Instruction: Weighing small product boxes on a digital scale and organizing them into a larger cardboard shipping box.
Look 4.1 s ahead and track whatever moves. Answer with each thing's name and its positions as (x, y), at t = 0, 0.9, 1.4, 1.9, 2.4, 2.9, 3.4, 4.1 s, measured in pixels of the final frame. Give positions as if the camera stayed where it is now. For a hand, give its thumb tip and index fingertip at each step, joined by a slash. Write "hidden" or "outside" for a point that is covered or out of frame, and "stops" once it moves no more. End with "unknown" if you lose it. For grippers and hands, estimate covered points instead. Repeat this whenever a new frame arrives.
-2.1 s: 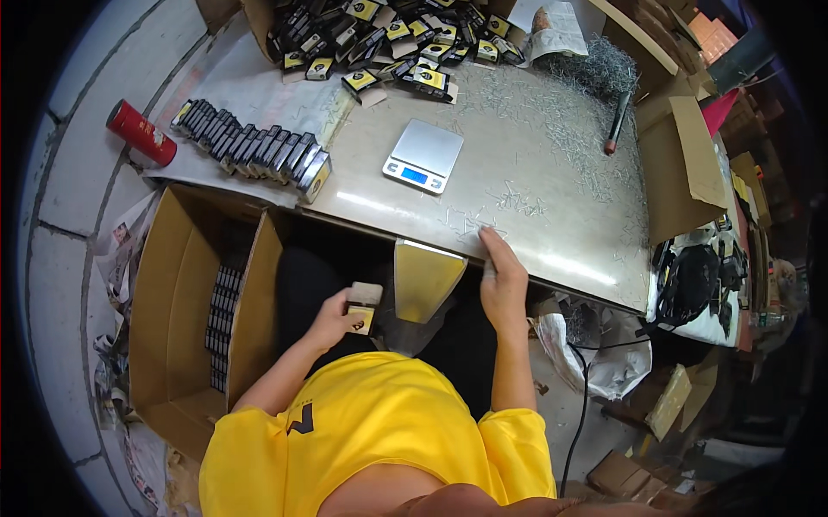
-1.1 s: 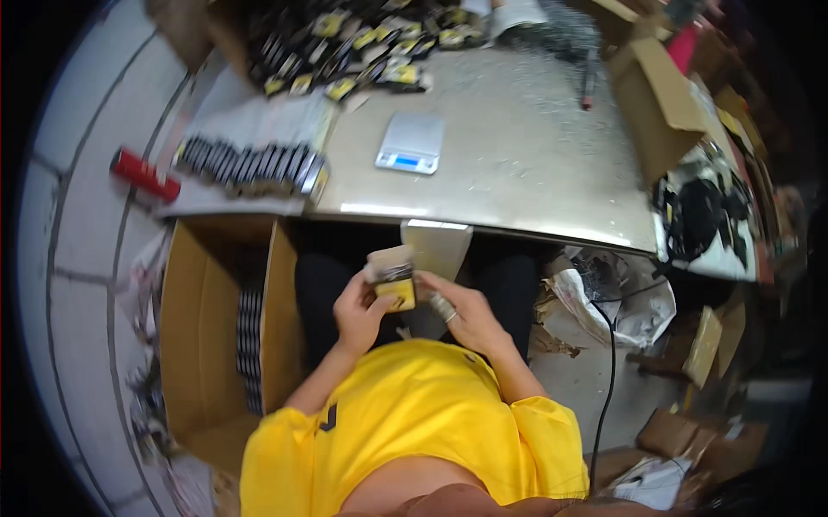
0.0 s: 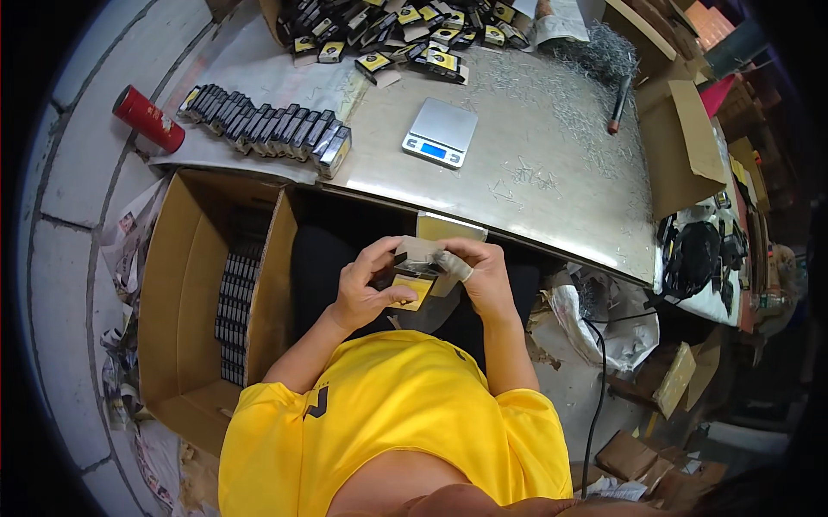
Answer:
small black and yellow box: (413, 286) (446, 273) (426, 284) (431, 293) (434, 285) (353, 144) stops
small black and yellow box: (374, 63) (374, 63) (374, 63) (374, 63) (374, 63) (367, 63) (414, 155) (426, 316)
left hand: (414, 297)/(396, 241) (445, 291)/(447, 252) (433, 282)/(424, 243) (439, 301)/(425, 234) (441, 266)/(435, 243) (357, 82)/(375, 62) (411, 140)/(414, 127) (429, 310)/(436, 291)
right hand: (439, 254)/(432, 246) (468, 247)/(447, 219) (445, 261)/(442, 250) (452, 270)/(448, 261) (447, 267)/(440, 249) (580, 191)/(579, 174) (512, 165)/(520, 144) (457, 246)/(452, 208)

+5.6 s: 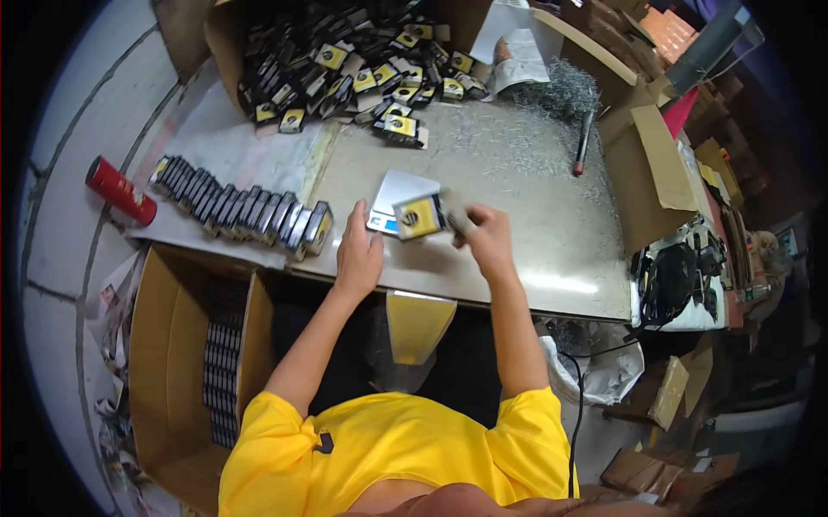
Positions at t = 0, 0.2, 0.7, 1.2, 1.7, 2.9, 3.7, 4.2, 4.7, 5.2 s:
small black and yellow box: (419, 216) (405, 194) (405, 194) (411, 189) (388, 223) (397, 382) (398, 352) (400, 346) (414, 254) (407, 196)
left hand: (373, 236)/(360, 201) (361, 247)/(353, 209) (356, 254)/(353, 222) (400, 183)/(392, 154) (406, 242)/(392, 209) (399, 377)/(408, 366) (399, 347)/(406, 338) (377, 286)/(392, 279) (379, 316)/(381, 295) (365, 324)/(374, 318)
right hand: (450, 213)/(450, 224) (451, 180)/(459, 183) (485, 152)/(500, 134) (485, 217)/(481, 186) (474, 298)/(462, 277) (448, 366)/(438, 348) (460, 301)/(473, 282) (428, 332)/(423, 326) (451, 249)/(445, 245) (447, 266)/(442, 248)

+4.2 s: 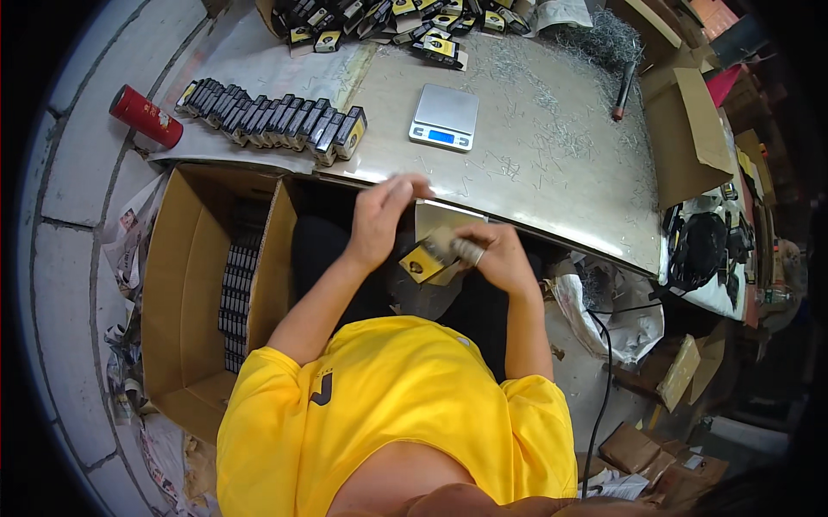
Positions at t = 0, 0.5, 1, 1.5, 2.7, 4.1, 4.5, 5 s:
small black and yellow box: (426, 260) (449, 165) (445, 109) (445, 109) (436, 109) (442, 251) (434, 250) (427, 251)
left hand: (408, 185)/(424, 183) (407, 222)/(411, 199) (391, 233)/(401, 226) (385, 229)/(395, 227) (442, 110)/(421, 80) (430, 251)/(435, 225) (425, 252)/(434, 228) (419, 252)/(427, 229)
right hand: (457, 246)/(452, 240) (487, 162)/(481, 158) (481, 179)/(477, 160) (497, 199)/(498, 174) (533, 242)/(535, 223) (473, 208)/(461, 215) (458, 232)/(451, 225) (454, 225)/(451, 214)

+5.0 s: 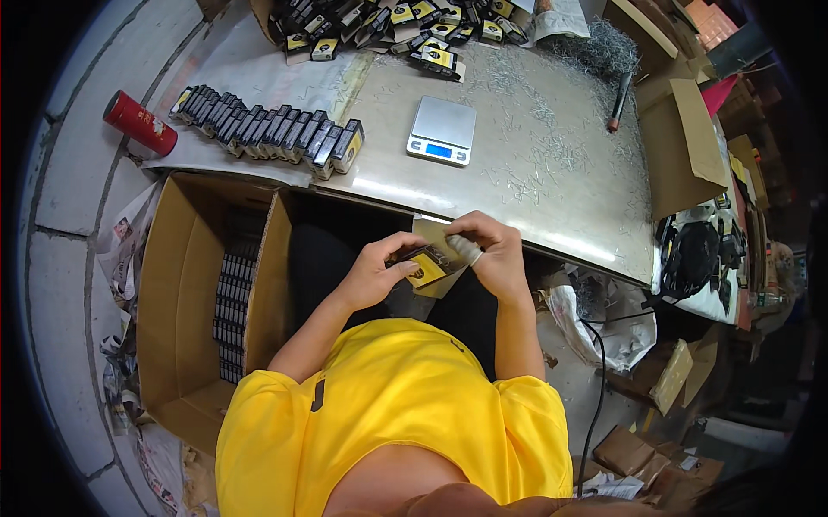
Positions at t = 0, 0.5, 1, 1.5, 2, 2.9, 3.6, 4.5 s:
small black and yellow box: (424, 266) (434, 245) (423, 234) (437, 252) (421, 274) hidden hidden (356, 155)
small black and yellow box: (437, 59) (437, 59) (437, 59) (437, 59) (437, 59) (437, 59) (445, 74) (422, 307)
left hand: (416, 267)/(425, 245) (424, 247)/(424, 223) (415, 237)/(407, 202) (430, 268)/(423, 226) (428, 276)/(415, 245) (379, 140)/(371, 120) (430, 72)/(442, 59) (422, 306)/(430, 292)
right hand: (452, 242)/(449, 231) (468, 234)/(463, 223) (473, 225)/(488, 191) (473, 220)/(456, 191) (435, 250)/(427, 235) (512, 216)/(515, 195) (499, 146)/(505, 121) (466, 251)/(462, 216)

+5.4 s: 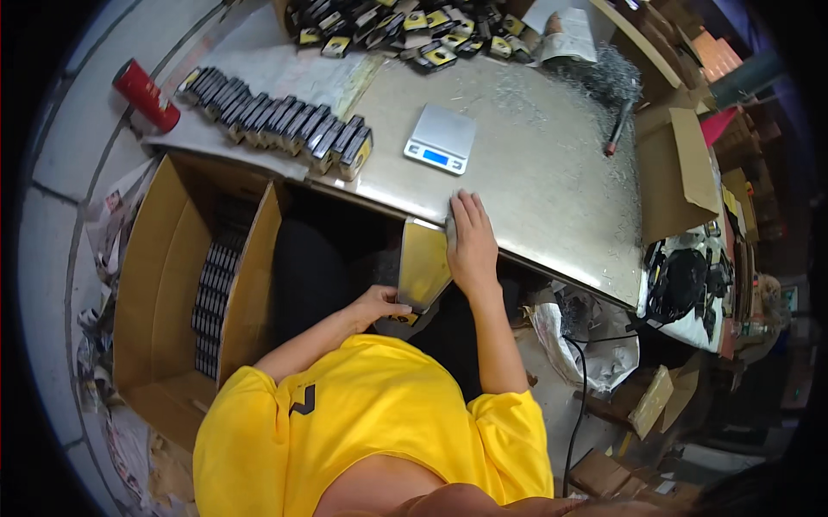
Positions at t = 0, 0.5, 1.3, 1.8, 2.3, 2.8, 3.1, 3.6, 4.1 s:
small black and yellow box: (404, 314) (402, 323) (451, 122) (462, 110) (463, 111) (451, 123) stops
left hand: (410, 308)/(413, 298) (400, 333)/(411, 319) (370, 262)/(380, 257) (400, 230)/(405, 223) (469, 120)/(468, 101) (447, 137)/(457, 106) (418, 83)/(424, 51) (422, 100)/(425, 83) (449, 135)/(447, 108)
right hand: (463, 235)/(457, 198) (452, 299)/(445, 279) (490, 130)/(493, 127) (520, 136)/(518, 111) (531, 191)/(536, 164) (505, 204)/(505, 170) (502, 204)/(501, 174) (498, 209)/(499, 183) (471, 245)/(465, 210)

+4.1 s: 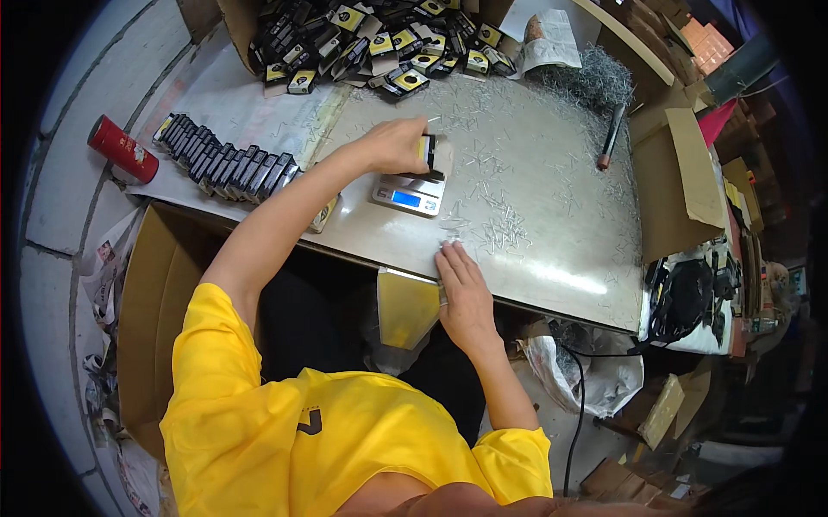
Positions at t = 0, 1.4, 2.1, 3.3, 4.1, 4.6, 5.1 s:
small black and yellow box: (420, 154) (394, 354) (386, 326) (411, 168) (427, 153) (412, 220) (397, 288)
left hand: (421, 172)/(418, 141) (392, 353)/(401, 336) (374, 329)/(383, 306) (347, 331)/(355, 324) (433, 169)/(426, 136) (412, 211)/(418, 192) (403, 299)/(389, 263)
right hand: (451, 288)/(441, 254) (434, 339)/(412, 314) (416, 317)/(411, 307) (618, 195)/(626, 183) (511, 252)/(512, 239) (462, 250)/(465, 228) (416, 289)/(432, 249)

